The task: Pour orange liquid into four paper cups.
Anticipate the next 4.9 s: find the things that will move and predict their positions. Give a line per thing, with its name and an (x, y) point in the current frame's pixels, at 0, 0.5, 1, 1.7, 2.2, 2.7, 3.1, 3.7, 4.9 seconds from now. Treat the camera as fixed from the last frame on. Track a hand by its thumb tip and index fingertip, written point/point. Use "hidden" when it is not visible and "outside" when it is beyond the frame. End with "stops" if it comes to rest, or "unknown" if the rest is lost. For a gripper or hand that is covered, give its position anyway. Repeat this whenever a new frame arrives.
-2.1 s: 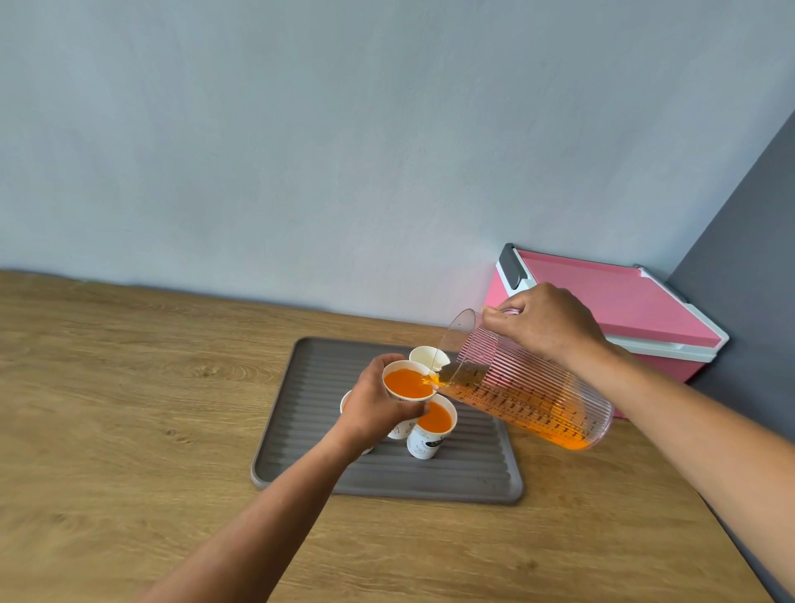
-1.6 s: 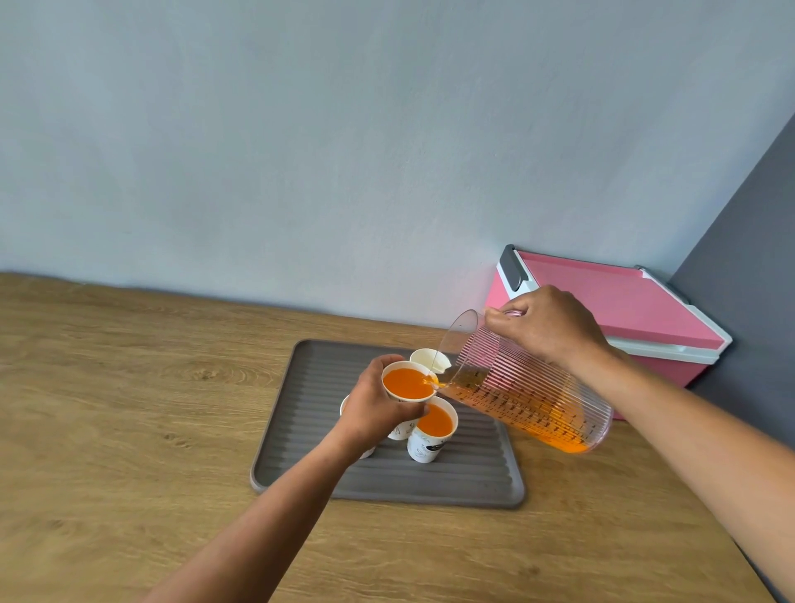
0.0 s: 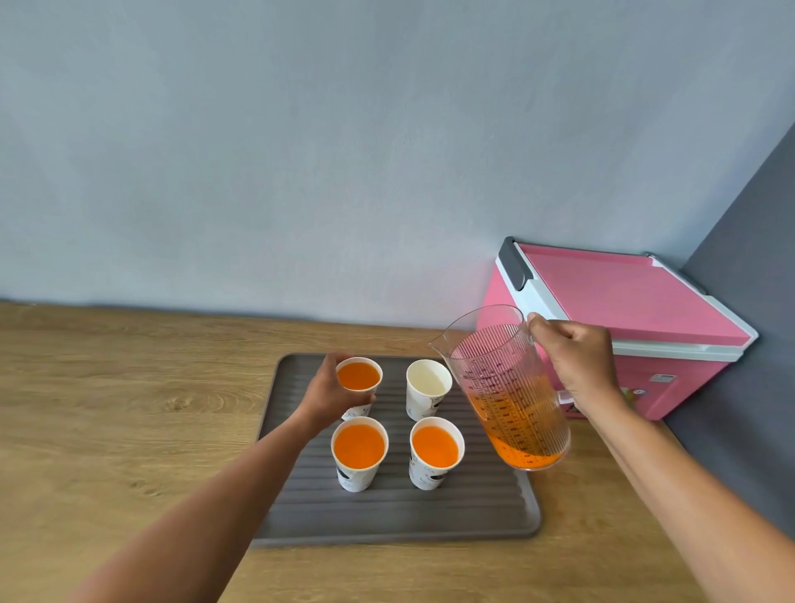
clear measuring pitcher: (506, 390) (505, 392) (542, 411) (582, 388) (597, 396) (589, 409) (595, 411) stops
white paper cup: (427, 387) (427, 387) (427, 387) (462, 358) (469, 397) (459, 423) (461, 428) (462, 430) (465, 437)
left hand: (377, 395)/(353, 357) (389, 389)/(364, 335) (441, 405)/(423, 354) (473, 380)/(462, 315) (487, 421)/(467, 355) (482, 449)/(459, 380) (483, 453)/(458, 382) (480, 454)/(458, 384) (490, 461)/(462, 393)
right hand: (529, 318)/(549, 358) (525, 320)/(552, 359) (569, 340)/(577, 375) (607, 304)/(597, 330) (579, 310)/(573, 315) (544, 328)/(546, 324) (541, 330)/(545, 325) (538, 333)/(543, 329) (539, 332)/(543, 333)

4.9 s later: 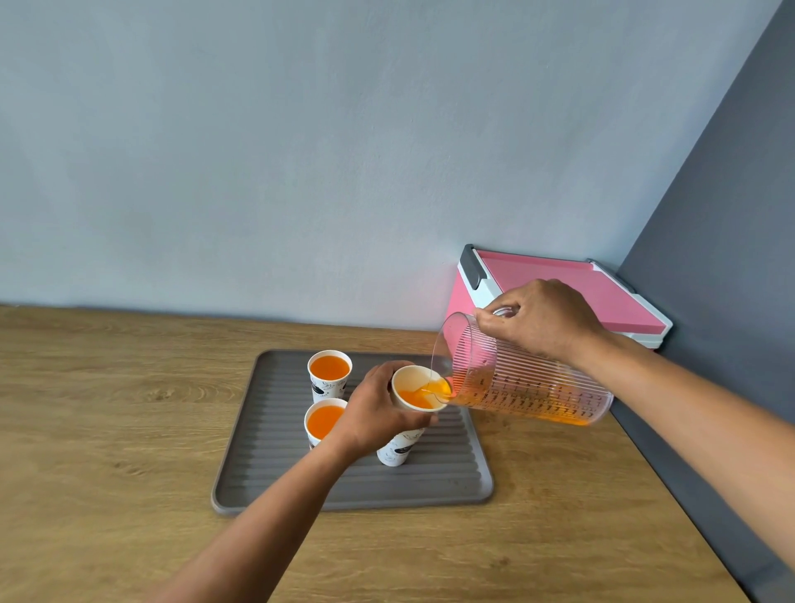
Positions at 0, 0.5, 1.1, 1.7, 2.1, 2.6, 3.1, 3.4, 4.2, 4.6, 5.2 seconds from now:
clear measuring pitcher: (522, 374) (521, 372) (522, 372) (528, 374) (528, 376) (528, 377) (525, 381) (509, 386) (491, 377) (493, 386) (508, 392)
white paper cup: (417, 400) (417, 403) (418, 404) (423, 408) (425, 410) (425, 411) (426, 394) (422, 376) (393, 369) (391, 375) (407, 387)
left hand: (438, 420)/(417, 367) (437, 419)/(416, 368) (438, 419)/(415, 368) (443, 422)/(418, 372) (445, 424)/(420, 374) (446, 424)/(421, 374) (448, 407)/(422, 361) (442, 385)/(416, 347) (408, 380)/(382, 345) (406, 391)/(378, 353) (446, 345)/(421, 285)
right hand: (474, 308)/(481, 313) (471, 309)/(479, 311) (469, 310)/(478, 314) (474, 309)/(482, 312) (474, 313)/(482, 316) (475, 315)/(482, 317) (512, 309)/(517, 331) (527, 314)/(528, 340) (526, 322)/(524, 338) (529, 331)/(523, 350) (551, 342)/(543, 368)

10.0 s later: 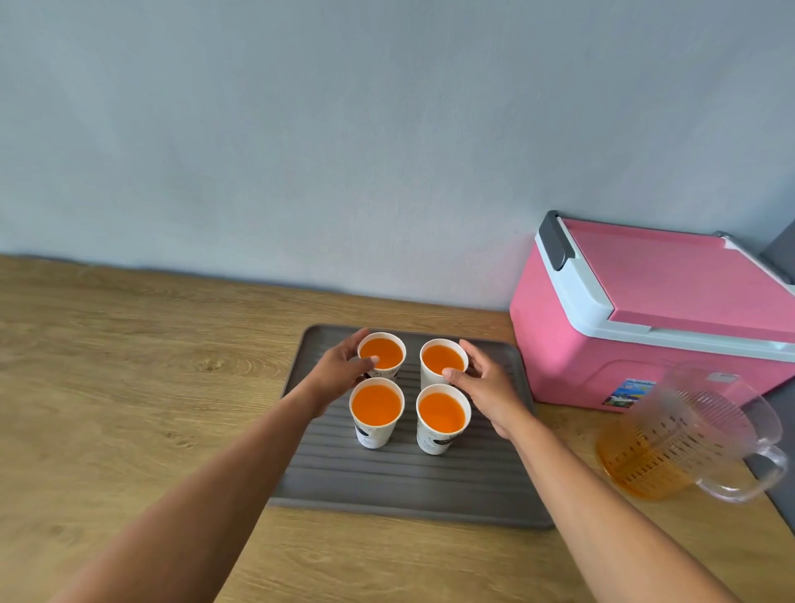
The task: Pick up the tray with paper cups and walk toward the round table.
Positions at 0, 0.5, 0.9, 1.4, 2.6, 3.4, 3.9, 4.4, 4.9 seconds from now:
gray ribbed tray: (407, 423) (407, 423) (407, 423) (410, 422) outside outside hidden hidden hidden
white paper cup: (381, 358) (382, 357) (382, 357) (382, 357) (368, 482) outside hidden hidden hidden
white paper cup: (443, 363) (442, 362) (442, 362) (442, 362) (455, 489) outside hidden hidden hidden
white paper cup: (376, 412) (376, 412) (376, 412) (376, 412) (349, 575) outside hidden hidden hidden
white paper cup: (441, 418) (441, 418) (441, 418) (441, 418) (448, 596) outside hidden hidden hidden
left hand: (379, 358)/(369, 329) (361, 344)/(351, 327) (308, 388)/(296, 364) (292, 407)/(282, 378) (216, 546)/(232, 490) outside outside unknown
right hand: (443, 368)/(462, 339) (469, 358)/(481, 345) (511, 406)/(527, 396) (531, 421)/(537, 399) (602, 602)/(594, 547) outside unknown

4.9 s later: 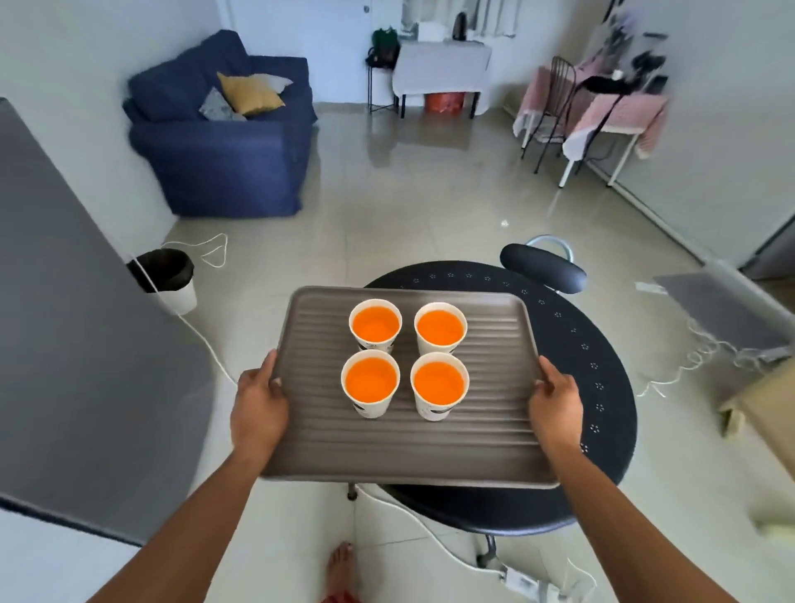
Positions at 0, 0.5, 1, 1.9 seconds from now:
gray ribbed tray: (409, 384) (451, 348) (479, 348) (493, 350)
white paper cup: (375, 328) (434, 284) (472, 289) (491, 298)
white paper cup: (440, 331) (490, 308) (518, 315) (531, 321)
white paper cup: (370, 384) (418, 331) (453, 329) (471, 331)
white paper cup: (439, 385) (476, 358) (501, 358) (512, 358)
left hand: (272, 381)/(275, 351) (349, 303)/(355, 285) (394, 303)/(400, 287) (416, 311)/(425, 292)
right hand: (547, 384)/(544, 356) (574, 388)/(583, 368) (591, 394)/(600, 379) (590, 393)/(599, 382)

